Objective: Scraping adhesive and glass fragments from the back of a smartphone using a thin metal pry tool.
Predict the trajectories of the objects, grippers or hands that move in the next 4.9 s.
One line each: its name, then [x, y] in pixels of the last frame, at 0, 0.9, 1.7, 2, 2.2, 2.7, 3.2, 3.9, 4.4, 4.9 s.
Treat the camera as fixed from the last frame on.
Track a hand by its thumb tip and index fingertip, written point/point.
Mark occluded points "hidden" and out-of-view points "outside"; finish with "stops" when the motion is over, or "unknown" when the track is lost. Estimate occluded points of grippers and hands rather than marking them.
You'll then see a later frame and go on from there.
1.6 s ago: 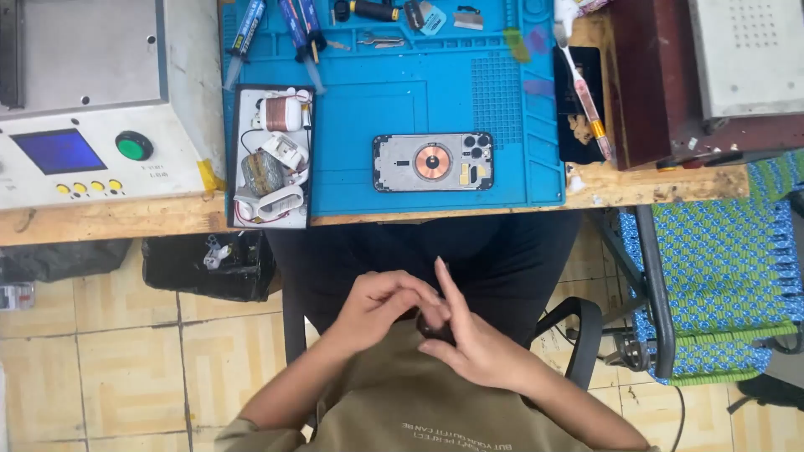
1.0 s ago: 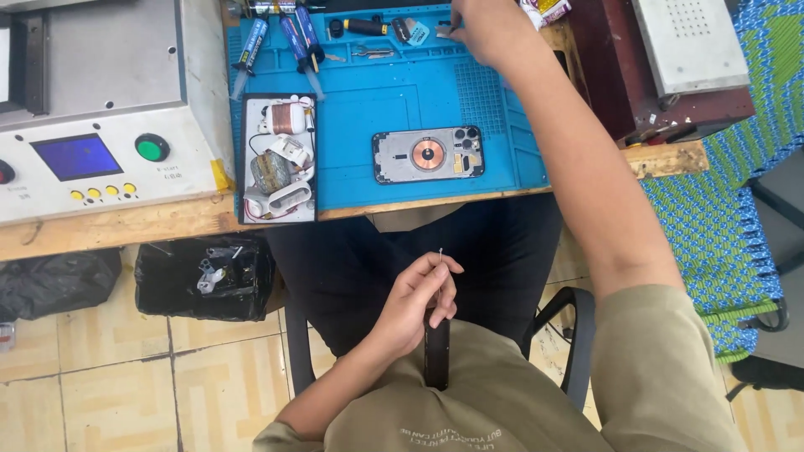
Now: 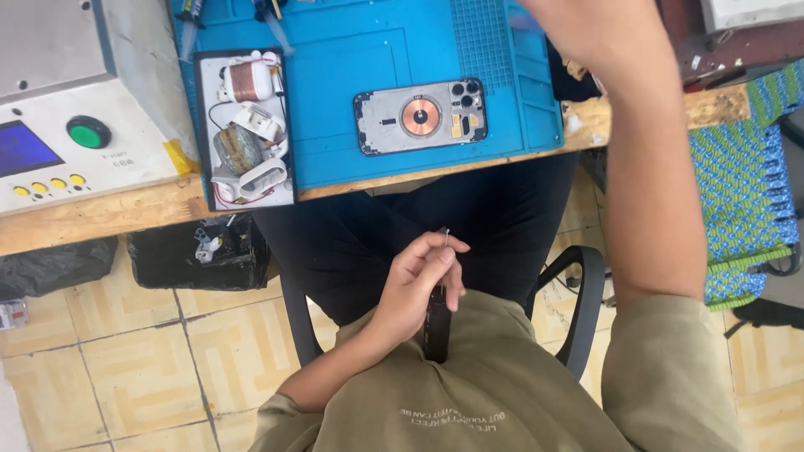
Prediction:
black-handled thin metal pry tool: [438, 301] [476, 288] [469, 290] [468, 288] [465, 287] [462, 294] stops
small metal razor blade: hidden [507, 237] [494, 225] [495, 225] [489, 229] [487, 231] [482, 229] [483, 227] [482, 229] [479, 235]
left hand: [452, 253]/[465, 253] [494, 268]/[493, 252] [487, 250]/[485, 260] [493, 260]/[484, 245] [488, 259]/[482, 245] [482, 259]/[480, 256] [479, 256]/[476, 259] [476, 256]/[475, 262] [478, 258]/[472, 263] [480, 263]/[475, 258]

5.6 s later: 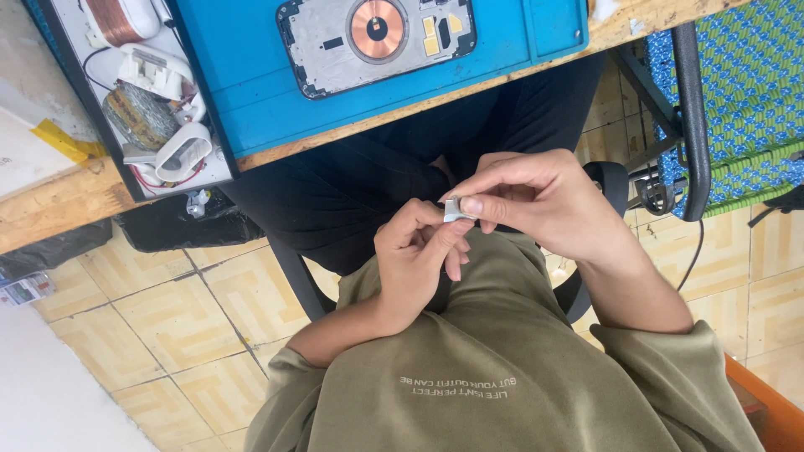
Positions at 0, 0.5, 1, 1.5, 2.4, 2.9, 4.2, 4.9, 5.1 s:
black-handled thin metal pry tool: [443, 276] [404, 265] [366, 283] [433, 261] [447, 100] [439, 98] [440, 98] [424, 99] [426, 100]
small metal razor blade: [456, 210] [500, 55] hidden hidden hidden hidden hidden hidden hidden
left hand: [463, 222]/[456, 233] [390, 195]/[423, 200] [327, 227]/[356, 224] [292, 204]/[312, 205] [172, 254]/[181, 247] [340, 204]/[297, 165] [336, 90]/[267, 69] stops
right hand: [462, 207]/[449, 192] [519, 50]/[514, 52] outside [422, 293]/[389, 240] [432, 139]/[402, 69] [426, 129]/[392, 62] [431, 130]/[393, 62] [411, 129]/[376, 59] [411, 129]/[377, 56]

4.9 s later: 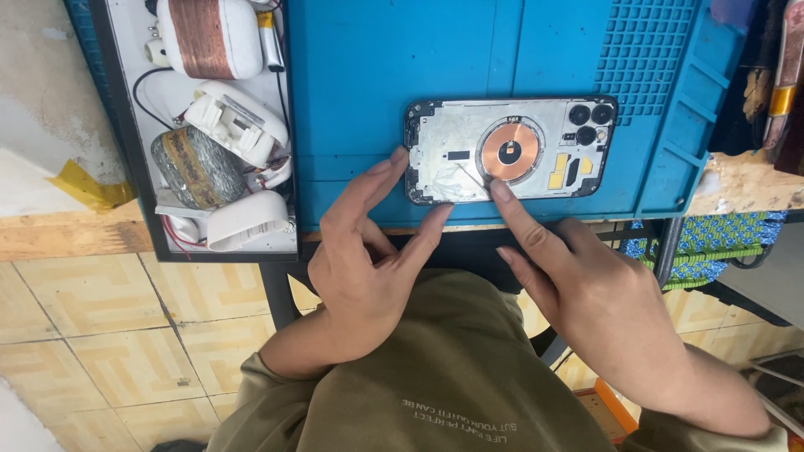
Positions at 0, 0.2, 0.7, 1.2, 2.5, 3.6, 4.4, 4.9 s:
right hand: [506, 261]/[499, 191] [505, 260]/[501, 188] [495, 259]/[491, 190] [504, 266]/[486, 193] [508, 274]/[482, 201] [500, 271]/[475, 199] [502, 271]/[478, 202] [505, 270]/[483, 196]

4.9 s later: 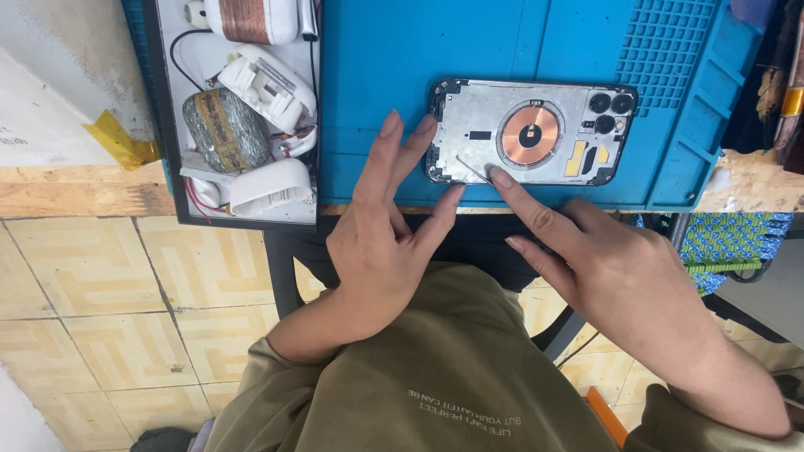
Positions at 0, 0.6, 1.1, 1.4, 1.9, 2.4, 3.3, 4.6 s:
black-handled thin metal pry tool: [548, 236] [584, 239] [596, 234] [593, 234] [588, 233] [581, 234] [564, 257] [505, 298]
left hand: [460, 187]/[395, 132] [461, 189]/[397, 127] [464, 185]/[397, 127] [464, 185]/[398, 126] [451, 185]/[400, 126] [452, 187]/[403, 127] [449, 191]/[392, 131] [437, 295]/[438, 283]
right hand: [517, 253]/[501, 176] [553, 258]/[529, 185] [568, 254]/[538, 189] [570, 254]/[537, 189] [561, 254]/[530, 187] [554, 254]/[524, 187] [521, 272]/[517, 195] [466, 292]/[470, 216]

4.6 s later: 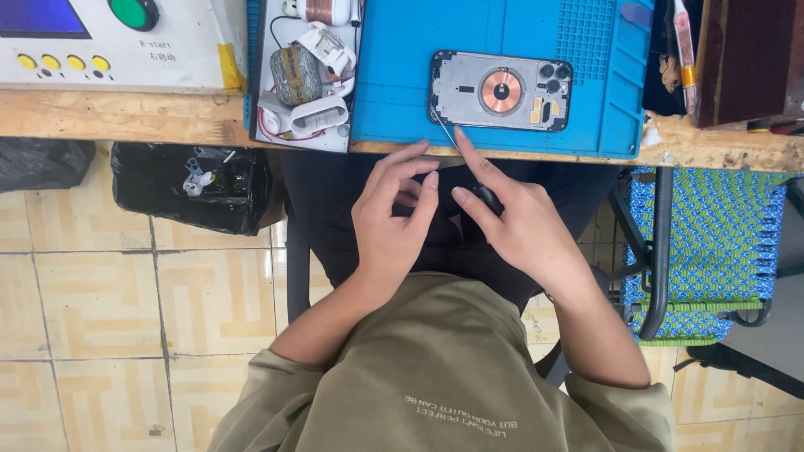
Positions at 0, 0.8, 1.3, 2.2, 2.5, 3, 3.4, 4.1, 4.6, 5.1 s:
black-handled thin metal pry tool: [489, 198] [483, 186] [484, 182] [485, 170] [500, 178] [502, 176] [502, 176] [498, 173] [512, 173] [545, 160]
left hand: [435, 179]/[435, 167] [444, 166]/[441, 164] [444, 163]/[441, 162] [440, 155]/[438, 159] [440, 158]/[438, 163] [439, 155]/[438, 160] [441, 155]/[439, 160] [440, 156]/[438, 161] [442, 151]/[439, 154] [443, 146]/[439, 146]
right hand: [458, 194]/[458, 131] [455, 184]/[453, 122] [454, 177]/[455, 116] [458, 167]/[458, 105] [470, 178]/[468, 115] [472, 179]/[464, 118] [473, 181]/[463, 118] [467, 177]/[460, 114] [481, 182]/[469, 120] [531, 185]/[492, 129]

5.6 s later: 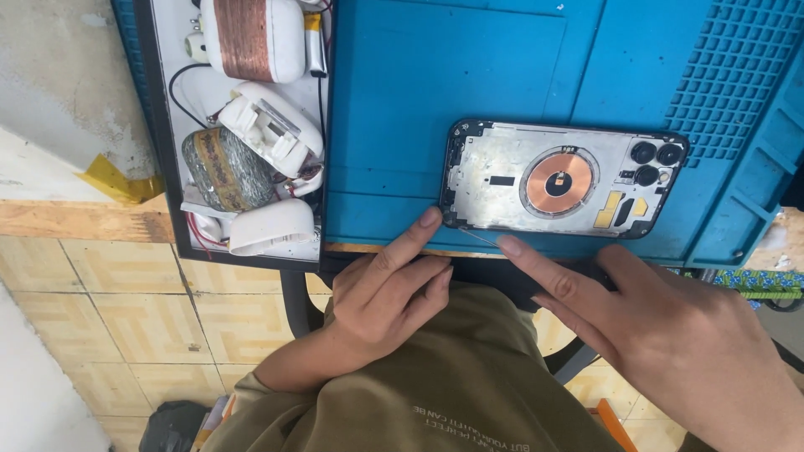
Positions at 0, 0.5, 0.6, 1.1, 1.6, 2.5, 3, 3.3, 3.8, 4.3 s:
black-handled thin metal pry tool: [588, 299] [601, 301] [601, 301] [617, 334] [437, 374] [428, 440] [440, 418] [483, 430] [491, 449] [485, 442]
small metal razor blade: hidden hidden hidden hidden hidden hidden hidden [536, 432] [526, 419] [522, 408]
left hand: [448, 267]/[445, 261] [454, 251]/[440, 226] [469, 241]/[452, 203] [202, 360]/[250, 343] [310, 386]/[311, 314] [447, 390]/[464, 390] [460, 372]/[482, 363] [524, 422]/[534, 385] [527, 424]/[534, 404] [515, 406]/[522, 399]
right hand: [560, 313]/[514, 247] [564, 312]/[570, 224] [559, 310]/[565, 222] [569, 330]/[586, 251] [428, 393]/[457, 316] unknown

